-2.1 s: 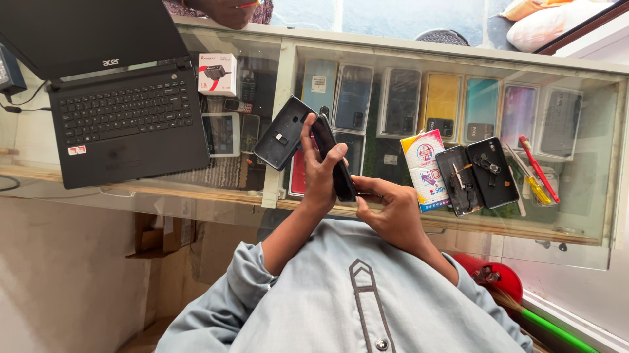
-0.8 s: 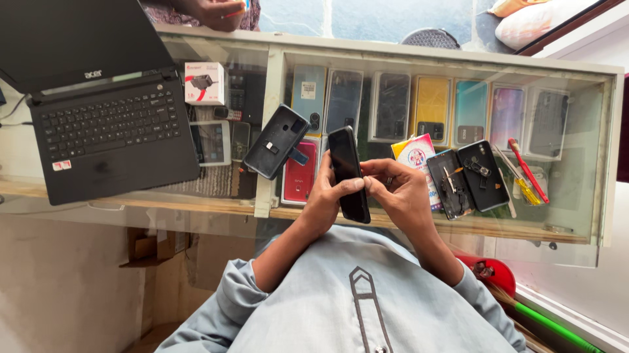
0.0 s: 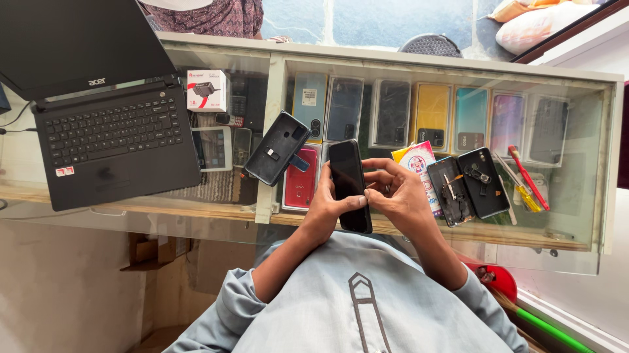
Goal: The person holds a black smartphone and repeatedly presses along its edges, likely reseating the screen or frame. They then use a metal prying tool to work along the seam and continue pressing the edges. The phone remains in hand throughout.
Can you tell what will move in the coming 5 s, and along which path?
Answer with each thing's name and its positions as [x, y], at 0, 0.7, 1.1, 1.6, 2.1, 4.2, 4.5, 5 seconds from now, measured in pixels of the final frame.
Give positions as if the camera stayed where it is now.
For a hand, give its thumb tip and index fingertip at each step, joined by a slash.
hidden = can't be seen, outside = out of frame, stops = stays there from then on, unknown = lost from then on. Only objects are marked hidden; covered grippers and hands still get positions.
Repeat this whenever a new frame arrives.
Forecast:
black smartphone: [350, 186] [353, 197] [351, 195] [357, 197] [358, 199] [372, 293] [381, 310] [377, 298]
left hand: [362, 200]/[347, 161] [373, 212]/[353, 170] [373, 205]/[347, 177] [369, 218]/[351, 181] [377, 217]/[353, 182] [380, 272]/[419, 286] [385, 279]/[428, 298] [373, 243]/[424, 275]
right hand: [367, 190]/[362, 165] [373, 172]/[371, 154] [382, 178]/[378, 175] [386, 195]/[388, 193] [387, 195]/[382, 188] outside [479, 331]/[470, 330] [513, 222]/[530, 217]

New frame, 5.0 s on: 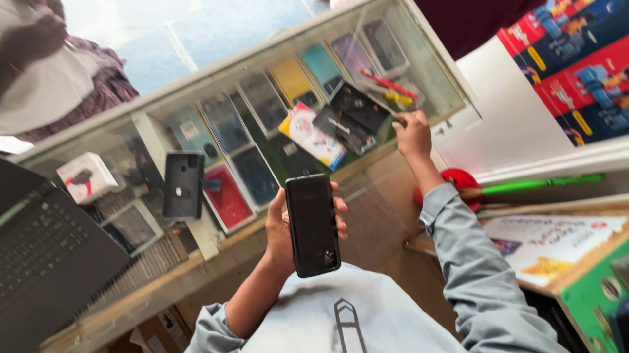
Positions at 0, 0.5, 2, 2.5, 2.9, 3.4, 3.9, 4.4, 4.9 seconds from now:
black smartphone: [313, 225] [300, 167] [246, 134] [222, 135] [229, 119] [223, 126] [219, 129] [217, 131] [228, 137]
flat metal prying tool: [389, 111] [394, 114] [369, 93] [349, 143] [338, 134] [336, 150] [331, 148] [328, 151] [320, 155]
left hand: [280, 186]/[334, 184] [266, 131]/[314, 123] [212, 117]/[220, 125] [191, 112]/[191, 124] [196, 100]/[206, 109] [198, 106]/[188, 117] [199, 108]/[183, 123] [204, 111]/[182, 127] [223, 115]/[201, 129]
right hand: [387, 113]/[393, 102] [386, 112]/[394, 110] [337, 102]/[339, 101] [283, 133]/[297, 126] [269, 116]/[278, 107] [269, 126]/[278, 124] [259, 121]/[267, 122] [262, 125]/[269, 127] [256, 131]/[259, 135]

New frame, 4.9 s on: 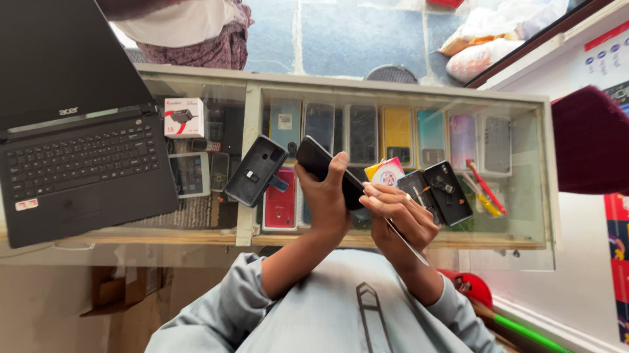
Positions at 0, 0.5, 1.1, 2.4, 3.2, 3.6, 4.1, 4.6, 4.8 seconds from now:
black smartphone: [331, 173] [332, 173] [330, 167] [341, 174] [348, 180] [349, 181] [351, 182] [357, 179] [358, 178]
flat metal prying tool: [398, 232] [407, 248] [406, 236] [399, 257] [411, 215] [418, 213] [426, 211] [419, 216] [431, 189]
left hand: [341, 154]/[311, 150] [347, 159]/[318, 153] [356, 158]/[322, 151] [372, 178]/[331, 153] [385, 195]/[340, 164] [388, 193]/[339, 164] [388, 192]/[337, 163] [394, 190]/[342, 159] [389, 185]/[341, 158]
right hand: [369, 194]/[371, 202] [370, 208]/[382, 212] [372, 197]/[383, 202] [375, 210]/[384, 215] [369, 183]/[388, 189] [376, 177]/[390, 186] [380, 175]/[394, 185] [381, 174]/[395, 184] [393, 170]/[406, 173]

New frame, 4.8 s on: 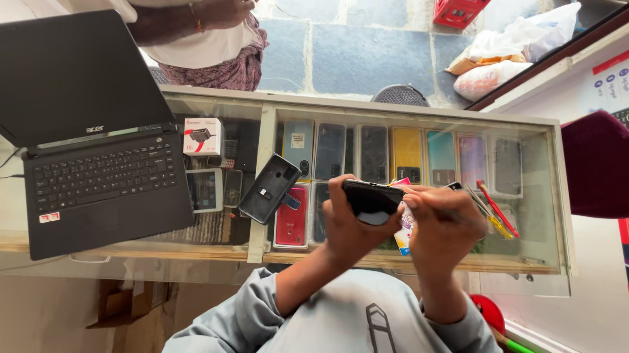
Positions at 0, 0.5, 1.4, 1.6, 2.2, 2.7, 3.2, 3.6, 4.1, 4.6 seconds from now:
black smartphone: [374, 201] [384, 212] [381, 217] [381, 215] [386, 215] [384, 213] [390, 219] [380, 223] [366, 225] [360, 228]
flat metal prying tool: [447, 214] [470, 217] [462, 243] [461, 245] [469, 254] [455, 260] [477, 259] [430, 221] [392, 190] [386, 191]
left hand: [405, 209]/[358, 181] [405, 224]/[370, 190] [414, 234]/[373, 189] [413, 233]/[372, 187] [404, 226]/[375, 189] [401, 223]/[374, 187] [408, 242]/[372, 185] [395, 248]/[365, 193] [370, 245]/[349, 195] [359, 244]/[349, 176]
right hand: [408, 194]/[422, 198] [443, 207]/[449, 207] [426, 216]/[444, 224] [426, 215]/[444, 223] [426, 216]/[437, 225] [418, 216]/[427, 221] [430, 227]/[447, 232] [445, 193]/[422, 207] [372, 205]/[361, 195] [368, 211]/[366, 211]

